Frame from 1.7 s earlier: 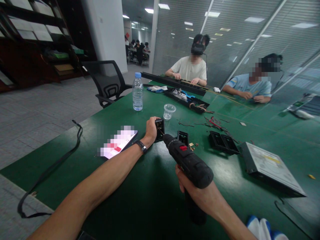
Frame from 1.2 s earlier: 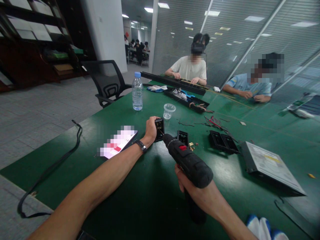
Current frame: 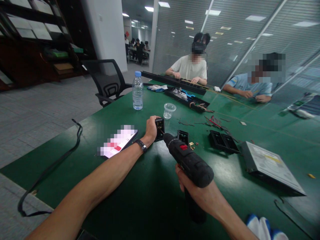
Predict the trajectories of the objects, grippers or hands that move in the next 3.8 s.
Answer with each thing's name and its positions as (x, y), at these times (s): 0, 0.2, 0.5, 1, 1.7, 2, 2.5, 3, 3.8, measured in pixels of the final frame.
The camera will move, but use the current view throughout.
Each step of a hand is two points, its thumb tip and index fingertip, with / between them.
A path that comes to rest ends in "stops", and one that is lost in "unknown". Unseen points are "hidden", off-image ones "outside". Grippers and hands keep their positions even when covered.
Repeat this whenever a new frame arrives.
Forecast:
black cordless drill: (190, 163) (190, 162) (190, 163) (190, 163) (192, 157) (191, 157) (189, 160) (237, 162) (241, 177)
small black socket housing with brass contacts: (159, 129) (160, 128) (160, 129) (160, 129) (161, 129) (160, 129) (160, 129) (160, 129) (188, 125)
left hand: (154, 116)/(160, 120) (154, 116)/(160, 120) (155, 116)/(160, 120) (154, 116)/(160, 120) (156, 117)/(162, 122) (156, 117)/(162, 121) (155, 116)/(161, 121) (155, 116)/(160, 121) (185, 113)/(189, 118)
right hand: (175, 172)/(180, 179) (175, 172)/(179, 176) (175, 173)/(179, 176) (175, 172)/(180, 177) (177, 165)/(181, 174) (178, 165)/(178, 169) (176, 170)/(174, 173) (222, 161)/(213, 164) (230, 172)/(222, 173)

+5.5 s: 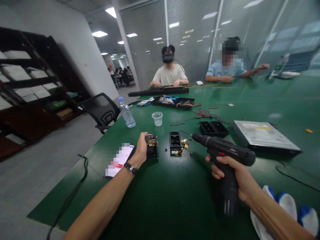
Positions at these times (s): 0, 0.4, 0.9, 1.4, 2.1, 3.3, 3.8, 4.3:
black cordless drill: (225, 157) (201, 157) (181, 151) (182, 153) (182, 155) (179, 158) stops
small black socket housing with brass contacts: (152, 147) (147, 142) stops
left hand: (146, 133)/(154, 137) (139, 131)/(147, 134) stops
right hand: (214, 158)/(210, 161) (190, 163)/(186, 167) (170, 160)/(170, 165) (170, 162)/(171, 166) (171, 163)/(170, 166) (168, 169)/(170, 168) (168, 165)/(171, 168) (168, 166)/(173, 170)

